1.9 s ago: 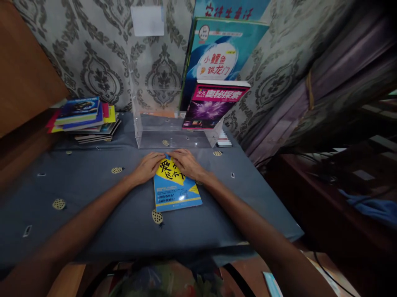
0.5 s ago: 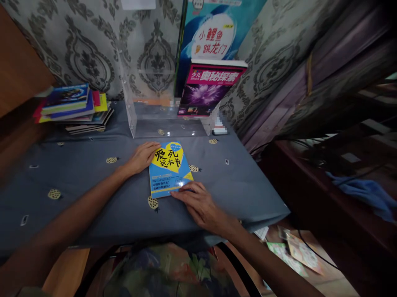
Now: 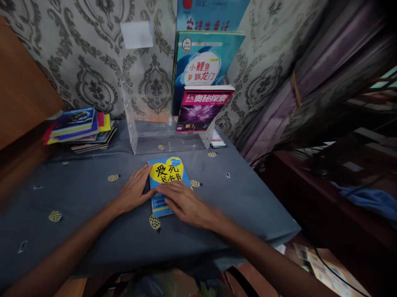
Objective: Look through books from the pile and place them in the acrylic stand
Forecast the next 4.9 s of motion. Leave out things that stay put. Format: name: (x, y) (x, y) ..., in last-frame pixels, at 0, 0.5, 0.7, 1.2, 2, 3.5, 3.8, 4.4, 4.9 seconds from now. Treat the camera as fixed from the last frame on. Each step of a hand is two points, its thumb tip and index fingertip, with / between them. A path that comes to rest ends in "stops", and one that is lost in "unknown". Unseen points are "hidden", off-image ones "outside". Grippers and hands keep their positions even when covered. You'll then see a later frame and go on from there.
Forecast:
light blue book with yellow heart: (170, 185) (170, 185) (171, 185) (171, 185) (171, 185) (147, 176) stops
left hand: (153, 189)/(153, 167) (155, 191)/(152, 166) (155, 190)/(152, 166) (155, 190)/(155, 170) (186, 207)/(193, 181) (171, 179)/(167, 173) (170, 178)/(166, 176) stops
right hand: (165, 202)/(152, 192) (150, 192)/(149, 174) (155, 183)/(155, 168) (170, 164)/(168, 156) (175, 156)/(170, 152) (180, 159)/(173, 163) (180, 159)/(174, 163) (183, 158)/(175, 160) (184, 157)/(175, 160)

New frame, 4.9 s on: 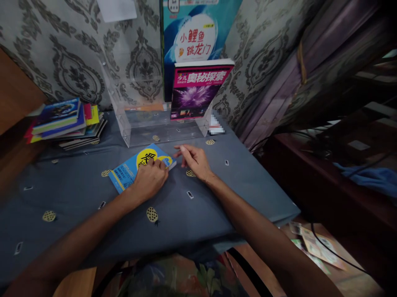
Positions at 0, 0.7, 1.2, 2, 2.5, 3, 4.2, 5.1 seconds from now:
light blue book with yellow heart: (141, 168) (148, 174) (150, 174) (152, 169) (151, 169) (152, 169) (150, 170) (153, 171)
left hand: (167, 168)/(162, 170) (149, 165)/(140, 162) (163, 202)/(164, 184) (165, 194)/(166, 185) (164, 191)/(166, 185) (165, 193)/(166, 185) (163, 198)/(167, 178) (152, 161)/(151, 148)
right hand: (178, 147)/(170, 150) (169, 154)/(164, 153) (167, 160)/(162, 152) (163, 175)/(157, 162) (164, 177)/(157, 163) (164, 180)/(157, 163) (167, 198)/(159, 163) (153, 161)/(158, 146)

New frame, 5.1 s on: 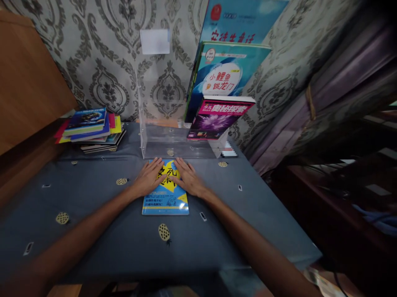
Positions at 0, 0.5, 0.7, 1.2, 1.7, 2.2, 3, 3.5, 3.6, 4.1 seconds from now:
light blue book with yellow heart: (166, 186) (164, 186) (164, 186) (164, 184) (168, 179) (184, 160) stops
left hand: (166, 175)/(165, 163) (160, 171)/(158, 162) (157, 170)/(156, 159) (150, 165)/(146, 158) (162, 176)/(159, 164) (175, 161)/(169, 149) (176, 174)/(169, 155) (177, 174)/(169, 155) (177, 174)/(168, 155) (176, 175)/(167, 158)
right hand: (168, 176)/(172, 161) (168, 197)/(175, 172) (166, 200)/(174, 174) (166, 200)/(174, 174) (172, 192)/(183, 166) (191, 172)/(191, 164) (193, 172)/(191, 166) (194, 174)/(191, 168) (194, 173)/(191, 167) (195, 175)/(194, 171)

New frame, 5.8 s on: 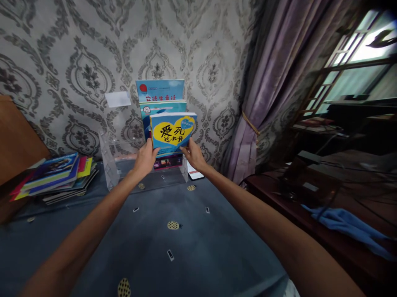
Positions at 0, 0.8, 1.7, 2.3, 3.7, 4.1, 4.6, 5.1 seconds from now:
light blue book with yellow heart: (172, 136) (168, 148) stops
left hand: (158, 148)/(156, 144) (158, 155)/(151, 153) (157, 153)/(152, 152) (156, 153)/(152, 152) (150, 196)/(153, 198) (150, 197)/(152, 199) (146, 191)/(151, 191) (69, 163)/(72, 159)
right hand: (181, 147)/(181, 143) (183, 155)/(182, 147) (184, 152)/(180, 149) (184, 152)/(181, 147) outside outside (109, 228)/(99, 224) (107, 230)/(92, 225)

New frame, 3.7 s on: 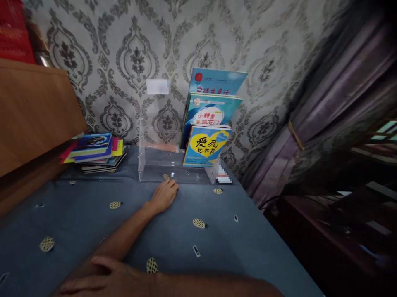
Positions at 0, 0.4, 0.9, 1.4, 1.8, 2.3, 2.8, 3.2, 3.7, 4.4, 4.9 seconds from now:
dark blue book with Earth cover: (94, 141) (94, 141) (94, 141) (92, 141) (96, 142) (96, 146) (94, 157) (105, 204) (109, 206) (165, 213) (164, 214)
left hand: (175, 189)/(177, 192) (175, 190)/(177, 193) (172, 183)/(176, 184) (109, 141)/(110, 138) (108, 148)/(101, 144) (98, 155)/(101, 150) (97, 172)/(99, 165) (106, 229)/(108, 218) (104, 210)/(103, 197) (150, 206)/(154, 194) (64, 191)/(59, 189)
right hand: outside (102, 273)/(92, 261) (142, 210)/(133, 204) (141, 212)/(129, 204) (140, 212)/(130, 203) (137, 213)/(127, 204) (137, 213)/(126, 206) (139, 210)/(129, 205) (138, 211)/(131, 206) (174, 196)/(171, 191) (170, 202)/(166, 197)

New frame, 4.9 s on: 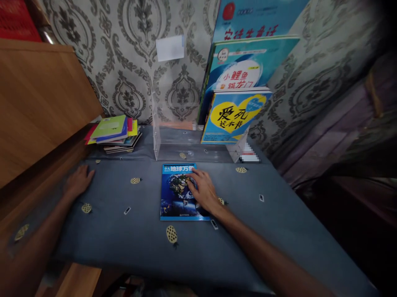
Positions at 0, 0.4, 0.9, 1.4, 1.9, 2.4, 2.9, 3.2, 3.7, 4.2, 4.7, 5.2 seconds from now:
dark blue book with Earth cover: (182, 191) (178, 194) (177, 194) (173, 194) (170, 189) (170, 189) (171, 188) (171, 188) (172, 188) (173, 188) (169, 190) (161, 192)
left hand: (93, 169)/(90, 167) (136, 170)/(138, 167) (162, 180)/(168, 176) (175, 175)/(174, 174) (192, 193)/(188, 186) (191, 192)/(187, 191) (190, 189)/(187, 192) (190, 189)/(187, 192) (190, 189)/(187, 192) (191, 191)/(187, 192) (192, 193)/(188, 190) (181, 185)/(180, 179)
right hand: (188, 180)/(184, 176) (188, 181)/(184, 178) (195, 173)/(189, 168) (200, 171)/(194, 169) (202, 177)/(196, 173) (204, 177)/(197, 174) (204, 177)/(198, 173) (205, 176)/(198, 172) (209, 175)/(202, 169) (206, 177)/(198, 173) (199, 189)/(195, 188) (184, 178)/(181, 178)

